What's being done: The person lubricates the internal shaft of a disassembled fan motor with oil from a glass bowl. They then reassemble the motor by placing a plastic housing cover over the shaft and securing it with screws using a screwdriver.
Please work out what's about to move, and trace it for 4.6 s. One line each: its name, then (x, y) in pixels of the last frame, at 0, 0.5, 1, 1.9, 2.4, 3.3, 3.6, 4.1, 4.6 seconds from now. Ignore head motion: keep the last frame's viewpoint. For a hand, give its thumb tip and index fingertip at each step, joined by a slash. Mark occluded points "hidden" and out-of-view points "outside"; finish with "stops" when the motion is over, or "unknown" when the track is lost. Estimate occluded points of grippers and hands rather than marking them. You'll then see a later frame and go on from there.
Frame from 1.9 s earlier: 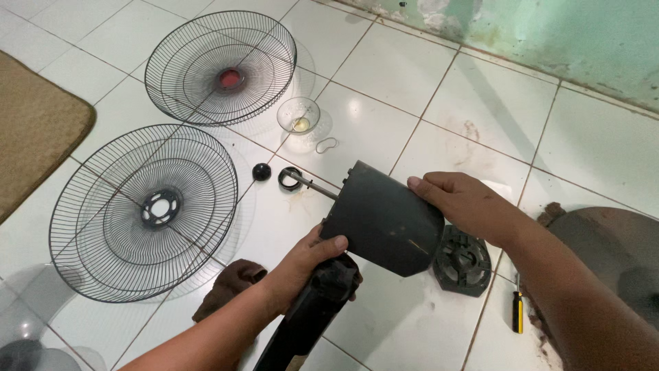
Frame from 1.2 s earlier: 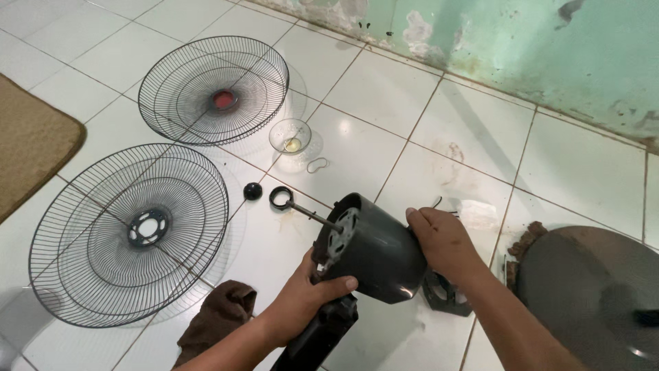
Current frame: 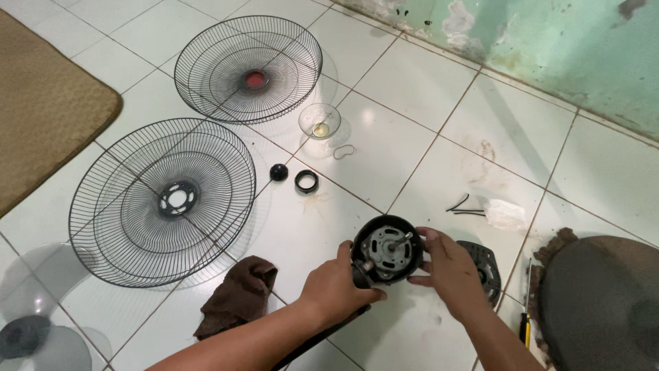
black fan motor with attached stand column: (385, 253) (375, 254) (372, 258) (377, 257) stops
left hand: (381, 299)/(346, 241) (368, 294)/(340, 244) (364, 298)/(338, 250) (365, 303)/(340, 249) stops
right hand: (433, 231)/(417, 231) (408, 252)/(411, 233) (389, 256)/(395, 245) (390, 253)/(410, 252) (393, 266)/(395, 257) (390, 271)/(395, 260) (395, 273)/(397, 256) (401, 273)/(407, 256) (389, 271)/(394, 255)

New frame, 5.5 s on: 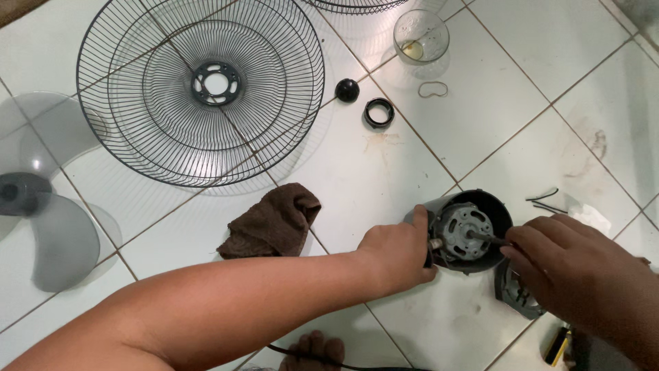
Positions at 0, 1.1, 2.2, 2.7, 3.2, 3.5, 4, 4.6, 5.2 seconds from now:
black fan motor with attached stand column: (463, 233) (462, 225) (450, 225) (443, 225) (437, 225) (437, 225) (437, 225) (427, 224) (433, 223)
small clear glass bowl: (420, 38) (420, 38) (427, 17) (430, 22) (436, 20) (512, 86) (556, 205) (556, 218) (552, 212)
left hand: (432, 276)/(413, 204) (436, 274)/(412, 197) (410, 20)/(385, 34) (419, 29)/(402, 32) (415, 31)/(412, 29) (476, 85)/(470, 76) (500, 178)/(488, 157) (434, 251)/(394, 230) (437, 251)/(390, 231)
right hand: (509, 262)/(516, 246) (511, 259)/(529, 253) (475, 250)/(497, 268) unknown

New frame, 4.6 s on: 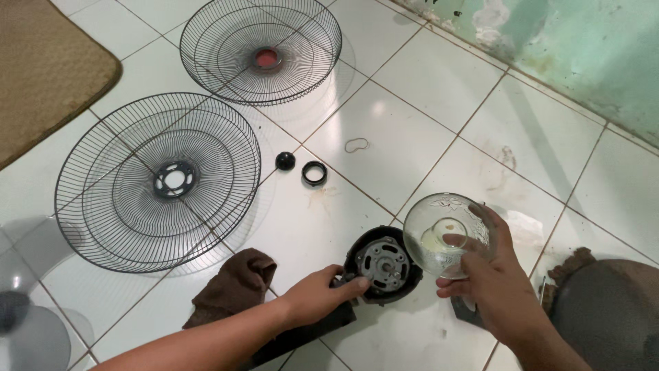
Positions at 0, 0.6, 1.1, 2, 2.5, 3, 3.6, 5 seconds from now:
small clear glass bowl: (448, 236) (437, 234) (433, 232) (427, 231) (424, 231) (421, 231) (419, 230) (417, 234)
left hand: (366, 286)/(345, 278) (373, 287)/(345, 281) (385, 288)/(394, 264) (397, 292)/(401, 276) (397, 290)/(401, 277) (400, 290)/(398, 278) (397, 291)/(401, 277) (400, 290)/(396, 271)
right hand: (466, 248)/(478, 212) (457, 246)/(472, 204) (454, 243)/(469, 203) (448, 244)/(457, 196) (447, 244)/(452, 194) (443, 243)/(449, 193) (439, 242)/(445, 191) (440, 246)/(441, 195)

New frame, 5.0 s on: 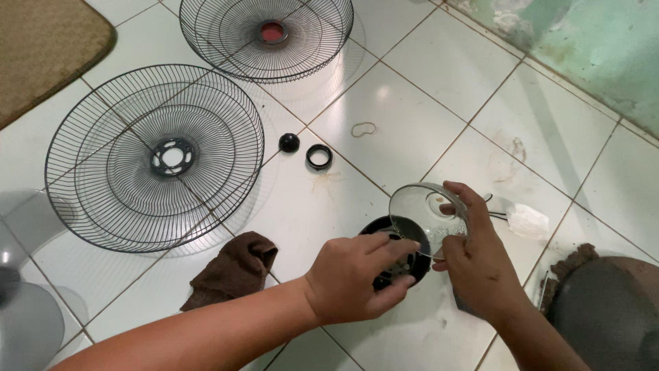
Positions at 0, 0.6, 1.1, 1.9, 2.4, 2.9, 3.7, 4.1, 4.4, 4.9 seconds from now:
small clear glass bowl: (428, 221) (432, 227) (438, 238) (427, 235) (427, 234) (424, 234) (429, 244) (436, 241) (437, 241) (423, 233)
left hand: (408, 278)/(403, 258) (408, 274)/(401, 264) (408, 268)/(402, 260) (396, 271)/(410, 257) (396, 269)/(411, 259) (399, 267)/(405, 256) (396, 258)/(393, 246) (380, 258)/(400, 249) (398, 266)/(399, 252) (407, 269)/(389, 254)
right hand: (448, 234)/(451, 181) (452, 243)/(457, 188) (459, 254)/(460, 200) (453, 254)/(449, 196) (452, 254)/(445, 198) (448, 254)/(442, 195) (452, 266)/(456, 210) (462, 266)/(464, 210) (460, 263)/(462, 208) (445, 253)/(444, 199)

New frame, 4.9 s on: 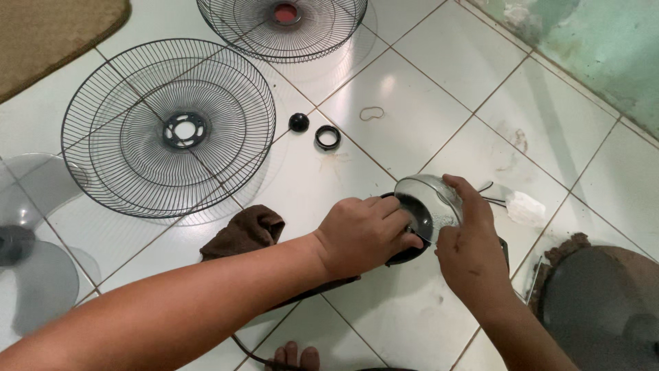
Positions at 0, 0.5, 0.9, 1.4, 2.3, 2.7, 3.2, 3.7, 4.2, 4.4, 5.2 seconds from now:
small clear glass bowl: (429, 209) (398, 189) (387, 194) (384, 194) (434, 205) (441, 210) (435, 218) (432, 214) (435, 214) (436, 214) (456, 183)
left hand: (414, 242)/(397, 227) (341, 216)/(333, 203) (322, 201)/(315, 193) (321, 199)/(315, 189) (399, 242)/(399, 227) (405, 247)/(396, 230) (396, 241)/(394, 227) (400, 240)/(397, 225) (399, 240)/(396, 225) (393, 240)/(397, 225) (388, 243)/(395, 226)
right hand: (451, 228)/(452, 177) (427, 212)/(411, 165) (419, 215)/(389, 170) (417, 217)/(385, 172) (458, 222)/(456, 175) (462, 224)/(468, 177) (454, 235)/(461, 186) (451, 235)/(458, 183) (456, 239)/(462, 187) (456, 240)/(462, 188) (463, 197)/(473, 174)

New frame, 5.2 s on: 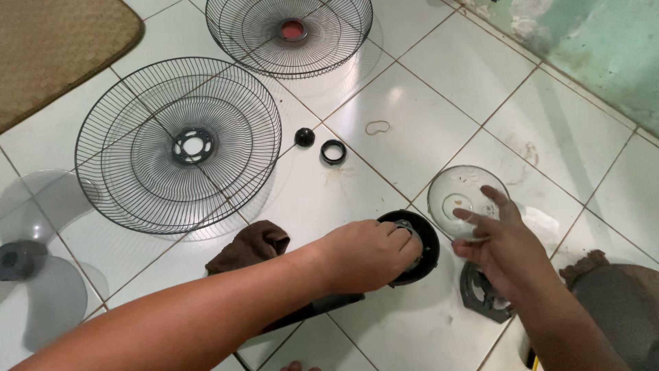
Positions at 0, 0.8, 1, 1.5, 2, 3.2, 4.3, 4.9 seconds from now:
black fan motor with attached stand column: (404, 248) (415, 250) (412, 256) (406, 235) (429, 255) (396, 269) (396, 263) (401, 262)
small clear glass bowl: (466, 203) (391, 98) (377, 99) (371, 100) (372, 113) stops
left hand: (397, 267)/(403, 249) (407, 268)/(413, 272) (402, 268)/(405, 272) (406, 258)/(403, 252) (438, 278)/(417, 260) (402, 307)/(373, 240) (375, 300)/(360, 268) (387, 302)/(360, 255)
right hand: (475, 218)/(485, 193) (402, 112)/(403, 103) (391, 110)/(391, 101) (384, 104)/(385, 106) (439, 223)/(422, 209) (422, 282)/(421, 262) (421, 267)/(423, 250) (423, 266)/(429, 250)

